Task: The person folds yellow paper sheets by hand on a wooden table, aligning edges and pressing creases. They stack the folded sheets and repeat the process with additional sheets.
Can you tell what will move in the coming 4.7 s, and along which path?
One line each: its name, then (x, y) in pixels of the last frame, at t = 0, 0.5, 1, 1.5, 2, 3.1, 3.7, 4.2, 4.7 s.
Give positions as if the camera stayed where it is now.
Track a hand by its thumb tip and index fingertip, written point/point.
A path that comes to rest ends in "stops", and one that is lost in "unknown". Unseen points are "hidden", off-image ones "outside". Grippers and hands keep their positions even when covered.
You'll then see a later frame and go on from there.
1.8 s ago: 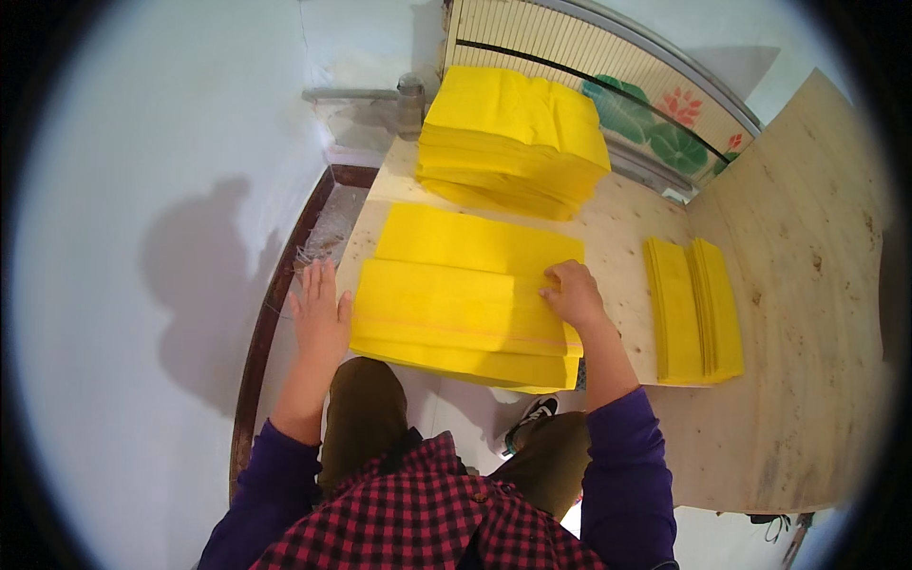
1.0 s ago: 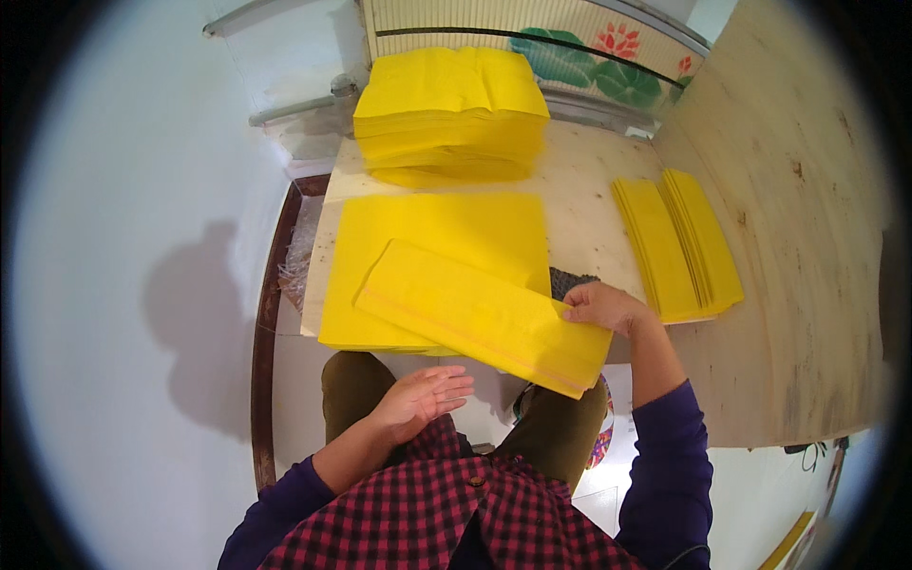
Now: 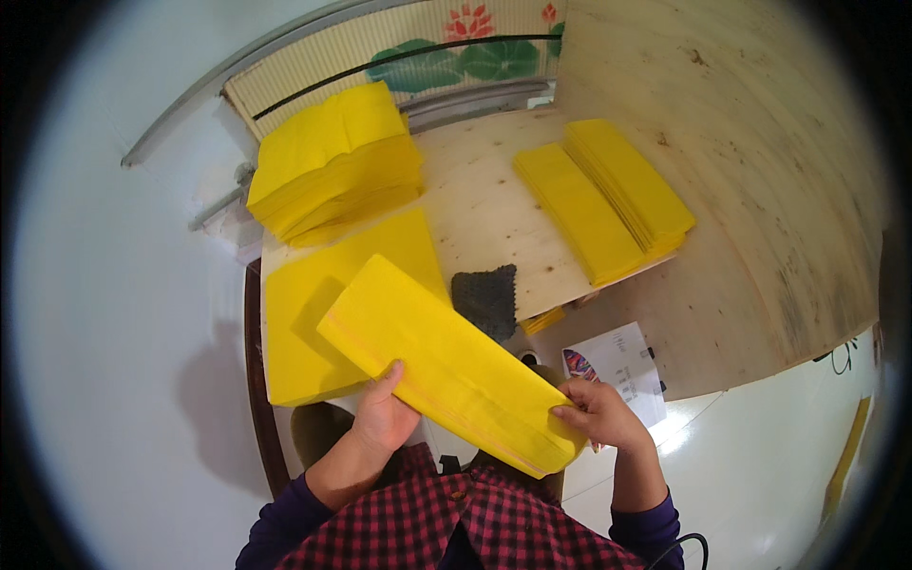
folded yellow paper bundle: (449, 365) (554, 244) (580, 208) (580, 208) (593, 209) stops
left hand: (399, 364)/(409, 339) (508, 210)/(511, 202) (541, 170)/(542, 168) (540, 166)/(534, 158) (543, 204)/(532, 204) (564, 229)/(549, 200) (587, 273)/(598, 263) stops
right hand: (557, 413)/(556, 405) (621, 306)/(627, 291) (626, 247)/(631, 240) (632, 249)/(638, 241) (642, 287)/(654, 285) (629, 292)/(638, 286) (605, 297)/(611, 294) (602, 293)/(609, 289) (610, 283)/(615, 279)

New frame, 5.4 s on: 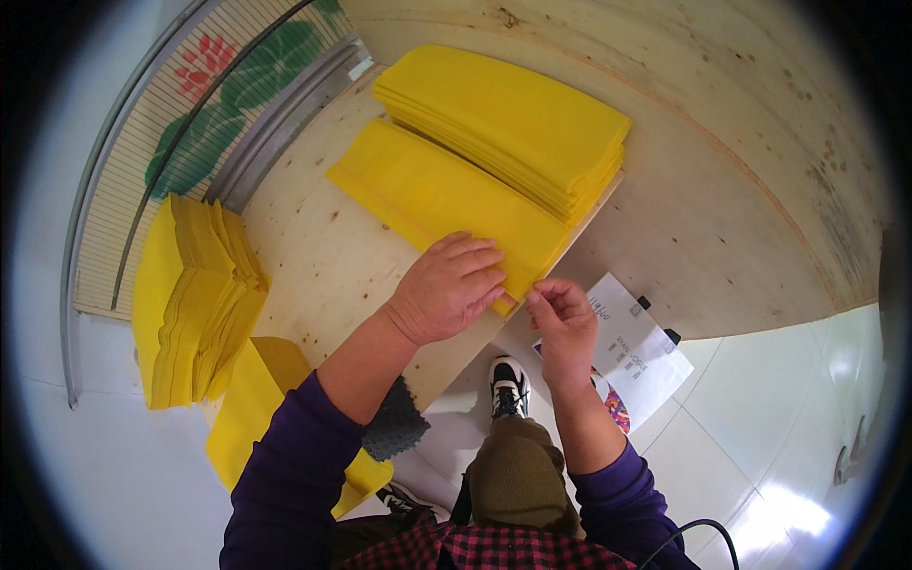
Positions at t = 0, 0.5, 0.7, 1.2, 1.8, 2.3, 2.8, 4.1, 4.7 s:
left hand: (497, 295)/(498, 276) (511, 300)/(511, 275) (507, 290)/(510, 276) (512, 276)/(511, 266) (508, 285)/(511, 273) (503, 290)/(512, 276) (501, 287)/(509, 271) (499, 299)/(508, 286) (504, 309)/(511, 291)
right hand: (532, 293)/(536, 285) (531, 289)/(539, 283) (529, 288)/(539, 282) (520, 292)/(527, 283) (504, 305)/(506, 288) (506, 319)/(512, 290) (515, 330)/(520, 288) (511, 338)/(505, 306) (538, 314)/(542, 282)

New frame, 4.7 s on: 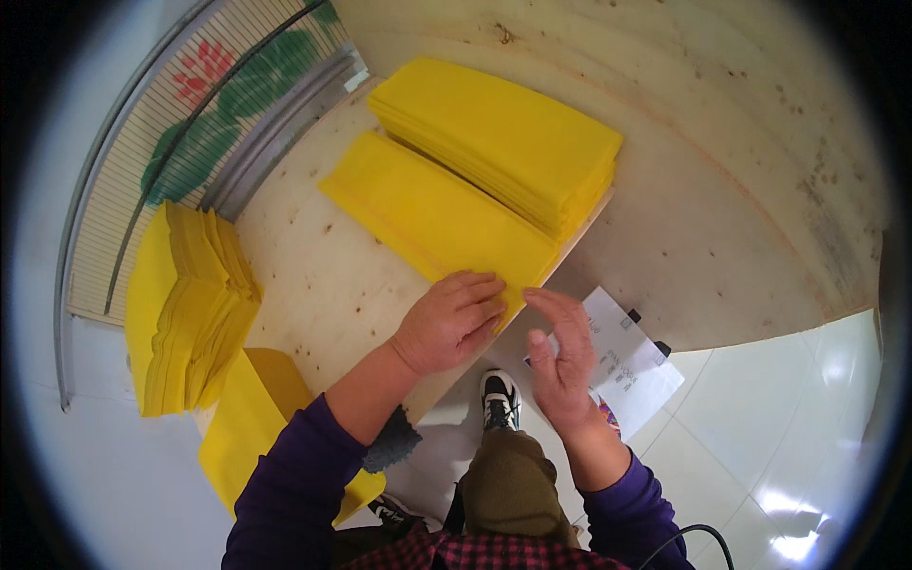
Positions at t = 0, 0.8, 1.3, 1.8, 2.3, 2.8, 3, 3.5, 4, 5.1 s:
left hand: (495, 324)/(501, 306) (495, 335)/(503, 310) (497, 333)/(505, 307) (501, 329)/(507, 305) (505, 328)/(511, 303) (378, 238)/(365, 226) (356, 219)/(356, 219) (351, 190)/(350, 190) (357, 197)/(356, 195) (453, 197)/(440, 166)
right hand: (528, 329)/(532, 298) (549, 255)/(549, 269) (548, 254)/(548, 265) (553, 251)/(557, 258) (463, 249)/(460, 211) (465, 243)/(473, 204) (464, 245)/(473, 205) unknown

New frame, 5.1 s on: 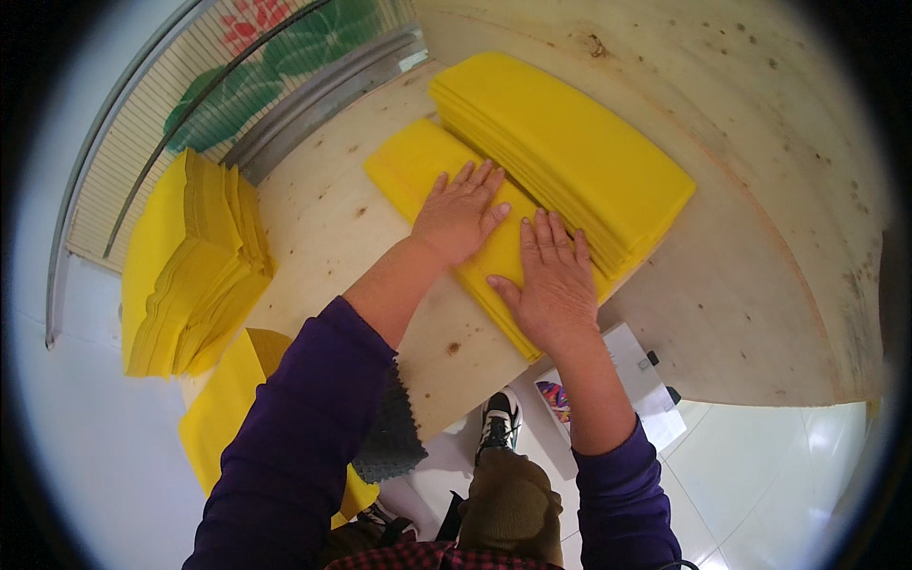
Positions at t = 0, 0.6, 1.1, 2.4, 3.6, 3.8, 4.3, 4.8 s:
dark gray cloth: (390, 432) (390, 432) (390, 432) (376, 362) (344, 412) stops
batch of flat yellow paper sheets: (224, 408) (224, 408) (224, 408) (224, 408) (241, 479) (278, 424) (310, 407) (312, 405)
left hand: (505, 205)/(495, 169) (448, 147)/(434, 126) (438, 145)/(422, 123) (227, 560)/(213, 541) (231, 553)/(227, 546) (229, 521)/(228, 517) (206, 457)/(205, 453) (197, 445)/(194, 437)
right hand: (495, 275)/(531, 220) (503, 293)/(549, 233) (528, 321)/(575, 260) (420, 359)/(412, 342) (384, 519)/(378, 510) (316, 491)/(312, 478) (273, 396)/(272, 377) (273, 390)/(272, 371)

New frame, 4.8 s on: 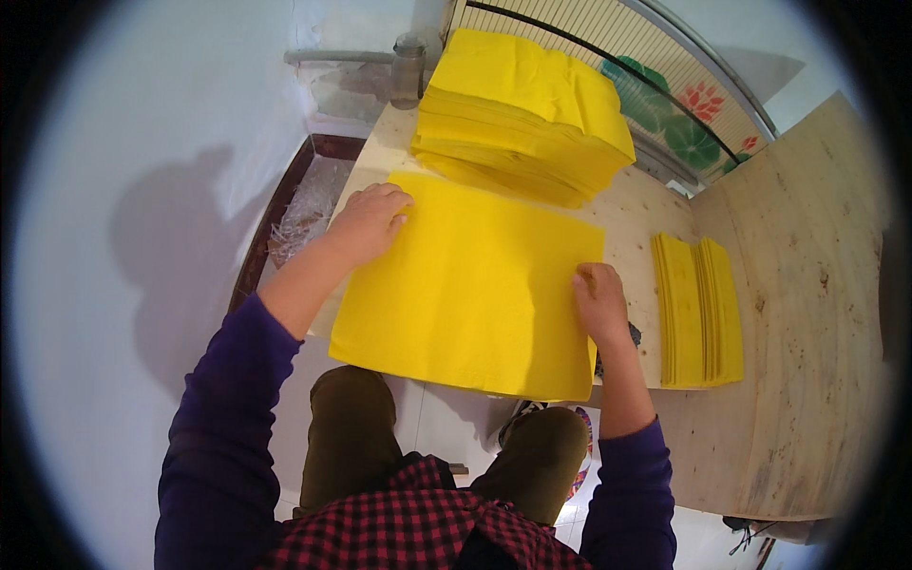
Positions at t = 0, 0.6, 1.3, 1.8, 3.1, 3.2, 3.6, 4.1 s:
left hand: (402, 215)/(405, 205) (381, 251)/(386, 242) (390, 250)/(398, 243) (390, 247)/(399, 241) (383, 277)/(391, 269) (388, 263)/(397, 253) (378, 278)/(387, 268) (358, 320)/(366, 293)
right hand: (578, 279)/(583, 269) (582, 307)/(585, 296) (578, 291)/(583, 279) (581, 285)/(584, 275) (578, 316)/(583, 303) (580, 295)/(583, 284) (577, 311)/(583, 293) (580, 368)/(585, 348)

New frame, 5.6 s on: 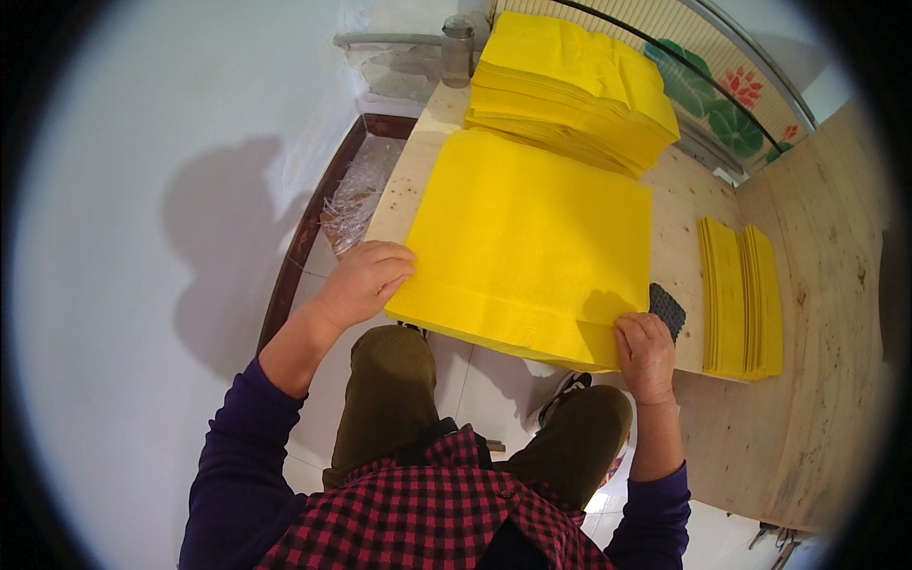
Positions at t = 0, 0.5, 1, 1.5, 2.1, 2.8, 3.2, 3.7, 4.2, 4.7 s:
dark gray cloth: (667, 308) (667, 308) (667, 308) (667, 308) (667, 308) (667, 308) (665, 320) (665, 312) (685, 330) (685, 330)
left hand: (401, 278)/(408, 271) (399, 280)/(407, 273) (388, 274)/(402, 264) (398, 274)/(397, 244) (396, 275)/(396, 245) (466, 281)/(481, 245) (595, 306)/(612, 284) (587, 331)/(608, 298) stops
right hand: (620, 331)/(623, 324) (618, 335)/(620, 329) (630, 337)/(635, 323) (661, 333)/(647, 315) (660, 345)/(645, 324) (658, 359)/(645, 336) (651, 331)/(662, 320) (640, 320)/(643, 312) (648, 323)/(651, 313) (605, 357)/(617, 318)

